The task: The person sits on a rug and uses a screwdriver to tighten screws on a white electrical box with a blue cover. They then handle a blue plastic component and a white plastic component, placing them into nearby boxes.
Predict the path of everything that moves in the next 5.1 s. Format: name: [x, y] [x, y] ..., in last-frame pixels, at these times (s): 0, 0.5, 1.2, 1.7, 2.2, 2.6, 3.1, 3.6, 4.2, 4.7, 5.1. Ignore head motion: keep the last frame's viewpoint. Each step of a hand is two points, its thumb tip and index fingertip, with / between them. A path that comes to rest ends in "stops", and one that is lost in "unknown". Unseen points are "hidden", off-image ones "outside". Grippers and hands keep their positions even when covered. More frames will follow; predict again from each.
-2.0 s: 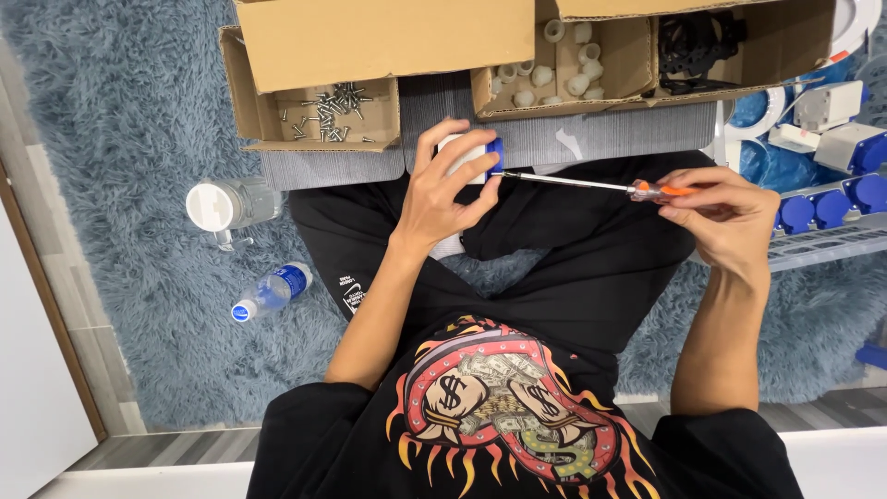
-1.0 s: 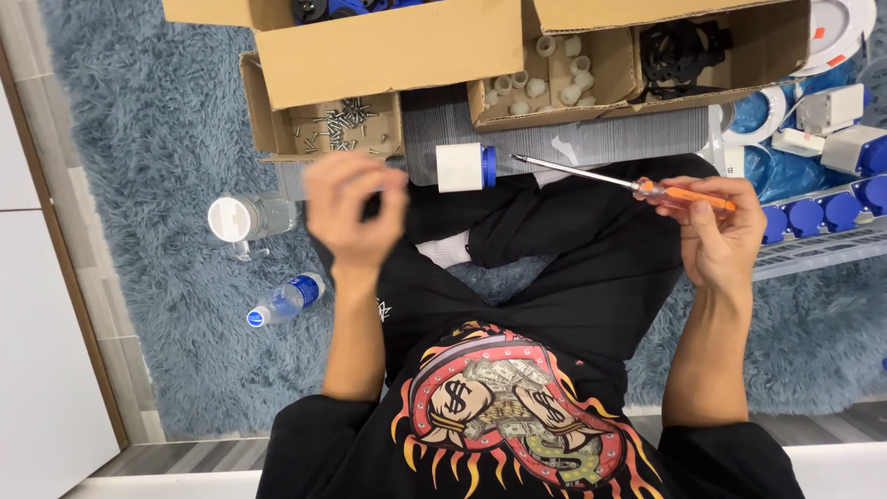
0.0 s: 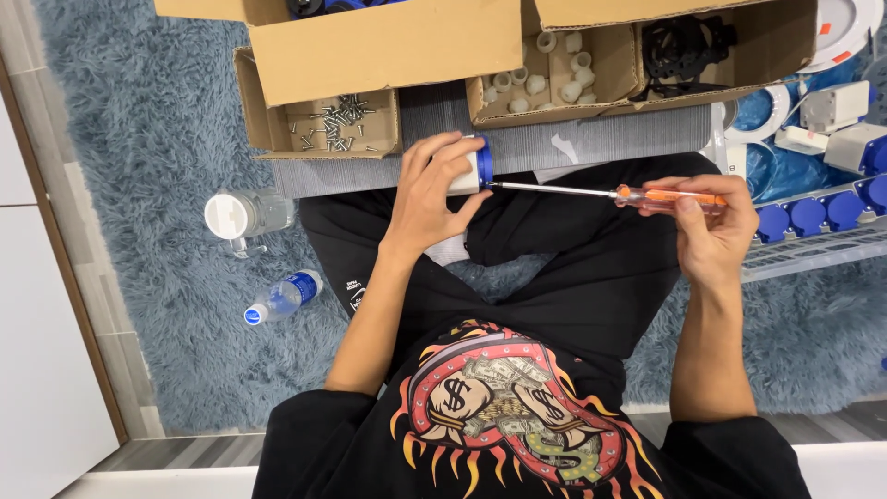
orange-handled screwdriver: [613, 194] [601, 188] [595, 187] [594, 188] [592, 191] [590, 192] [592, 191] stops
left hand: [491, 186]/[470, 171] [488, 187]/[488, 167] stops
right hand: [681, 193]/[685, 187] [674, 188]/[676, 182] [672, 183]/[669, 179] [640, 208]/[655, 197] [641, 194]/[645, 182] [649, 178]/[637, 180] [646, 185]/[633, 181] [635, 211]/[641, 182] [649, 183]/[638, 176] [655, 184]/[644, 172] [638, 202]/[647, 174]

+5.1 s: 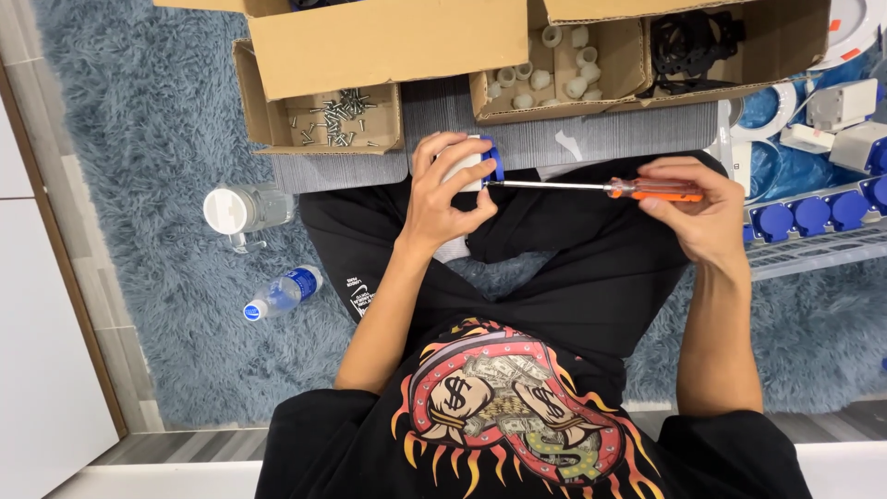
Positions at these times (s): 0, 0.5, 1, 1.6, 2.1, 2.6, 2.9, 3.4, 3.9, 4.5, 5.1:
orange-handled screwdriver: [599, 187] [598, 186] [599, 186] [604, 187] [611, 193] [558, 221] [542, 220] [538, 187] stops
blue and black socket cover: [493, 162] [494, 163] [494, 163] [495, 164] [491, 158] [491, 168] [491, 168] [492, 165] [496, 168] [529, 217] [527, 252]
left hand: [482, 183]/[493, 168] [481, 183]/[494, 167] [481, 183]/[495, 166] [490, 180]/[494, 168] [491, 188]/[497, 184] [347, 135]/[345, 146] [410, 159]/[395, 168] [484, 195]/[477, 150] [482, 193]/[477, 153] [490, 225]/[479, 195] [505, 248]/[519, 227]
right hand: [640, 202]/[650, 174] [651, 186]/[646, 166] [655, 175]/[643, 166] [650, 198]/[664, 183] [658, 207]/[671, 194] [581, 227]/[585, 215] [552, 226]/[555, 210] [525, 203]/[531, 175] [487, 193]/[498, 141] [511, 237]/[532, 181] [543, 237]/[535, 239]

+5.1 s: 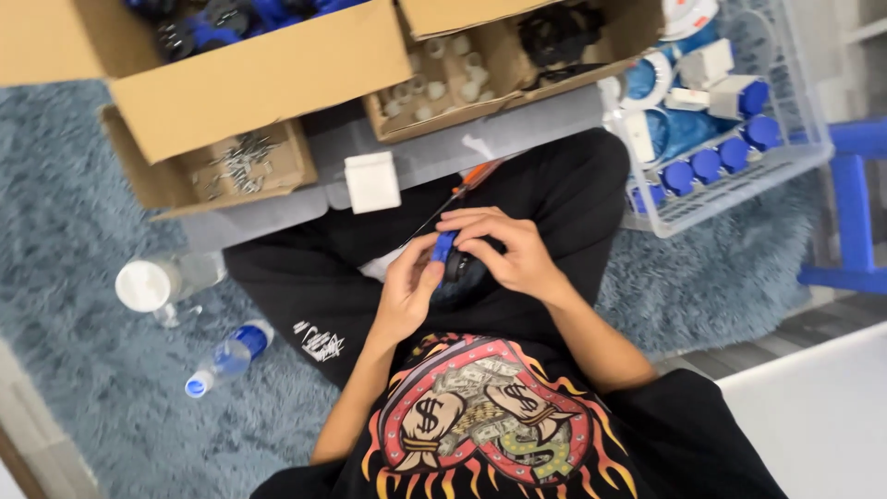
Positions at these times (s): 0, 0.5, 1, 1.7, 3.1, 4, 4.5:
orange-handled screwdriver: [455, 194] [455, 194] [455, 194] [455, 194] [462, 278] [477, 273] [470, 279]
blue and black socket cover: [453, 258] [389, 256] [403, 276] [391, 289] [364, 295] [383, 286] [384, 287]
left hand: [435, 259]/[445, 235] [366, 266]/[385, 234] [399, 302]/[392, 240] [409, 312]/[383, 254] [399, 282]/[367, 268] [400, 271]/[387, 262] [398, 269]/[386, 263]
right hand: [460, 241]/[456, 244] [557, 197]/[550, 203] [559, 104]/[568, 86] [420, 225]/[421, 224] [440, 278]/[420, 283] [450, 269]/[422, 274] [442, 278]/[416, 278]

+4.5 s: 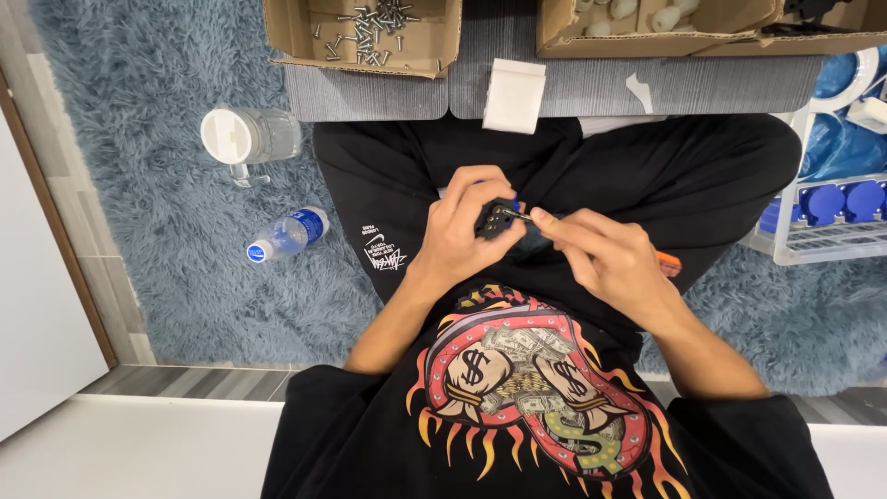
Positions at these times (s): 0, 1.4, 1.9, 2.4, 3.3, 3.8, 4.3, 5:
orange-handled screwdriver: [593, 240] [601, 235] [593, 237] [581, 240] [584, 233] [545, 249] [556, 289] [582, 238]
blue and black socket cover: [499, 218] [506, 209] [498, 205] [485, 205] [488, 201] [496, 210] [501, 219] [483, 211]
left hand: [514, 202]/[510, 192] [527, 200]/[519, 187] [516, 196]/[508, 182] [508, 197]/[497, 181] [508, 195]/[497, 178] [514, 201]/[511, 185] [526, 219]/[517, 193] [509, 212]/[494, 185]
right hand: [558, 228]/[532, 219] [569, 219]/[538, 214] [556, 223]/[532, 218] [544, 225]/[520, 225] [547, 222]/[516, 210] [530, 238]/[511, 226] [534, 252]/[516, 250] [538, 229]/[523, 216]

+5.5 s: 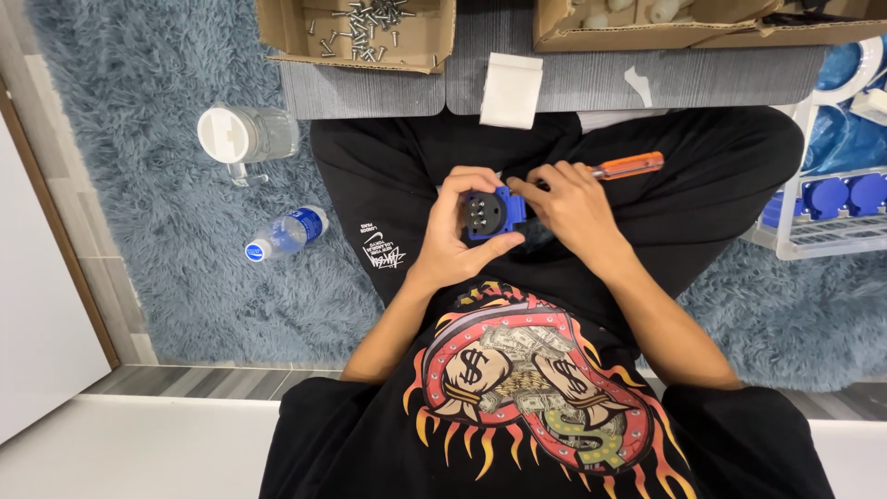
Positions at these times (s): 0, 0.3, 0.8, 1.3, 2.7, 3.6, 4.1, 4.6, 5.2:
orange-handled screwdriver: [582, 176] [565, 168] [545, 150] stops
blue and black socket cover: [492, 213] [489, 207] [510, 209] [516, 221] [516, 222] [510, 214] [524, 202] [529, 202] [531, 196]
left hand: [520, 236]/[493, 188] [466, 192]/[499, 180] [479, 190]/[523, 176] [486, 188]/[529, 181] [490, 192]/[530, 194] [535, 237]/[519, 177] [511, 216]/[512, 175] [528, 235]/[514, 176] [526, 227]/[518, 177]
right hand: [522, 190]/[517, 187] [512, 189]/[507, 181] [497, 236]/[518, 178] [502, 250]/[525, 190] [509, 267]/[535, 194] [542, 217]/[542, 179] [550, 214]/[552, 186] [559, 206]/[553, 177] [557, 204]/[554, 171]

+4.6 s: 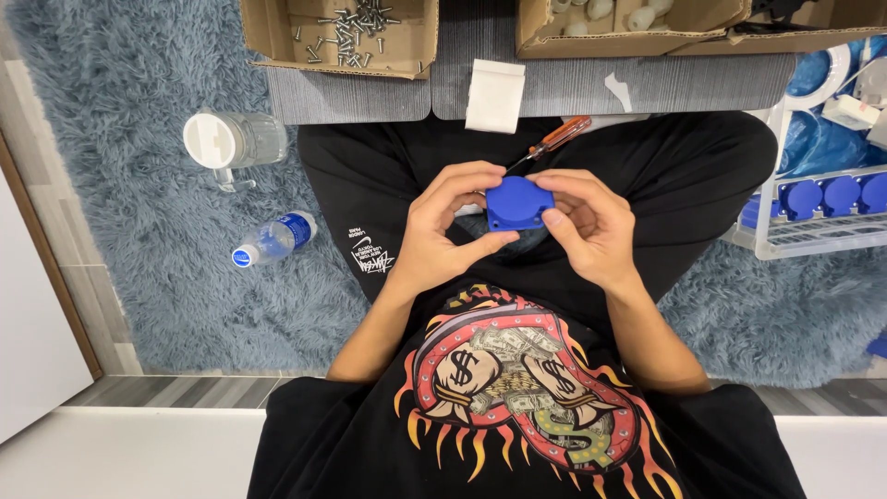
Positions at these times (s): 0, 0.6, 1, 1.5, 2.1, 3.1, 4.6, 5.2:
blue and black socket cover: [518, 204] [520, 198] [515, 197] [514, 194] [513, 194] [509, 203] [503, 191] hidden
left hand: [517, 236]/[503, 178] [515, 228]/[507, 178] [500, 212]/[498, 165] [516, 229]/[498, 165] [513, 223]/[498, 163] [505, 219]/[499, 167] [512, 216]/[507, 171] unknown
right hand: [547, 207]/[542, 179] [545, 205]/[543, 173] [539, 213]/[539, 182] [546, 203]/[543, 170] [545, 202]/[543, 168] [533, 222]/[532, 189] [546, 200]/[544, 168] [545, 200]/[534, 181]

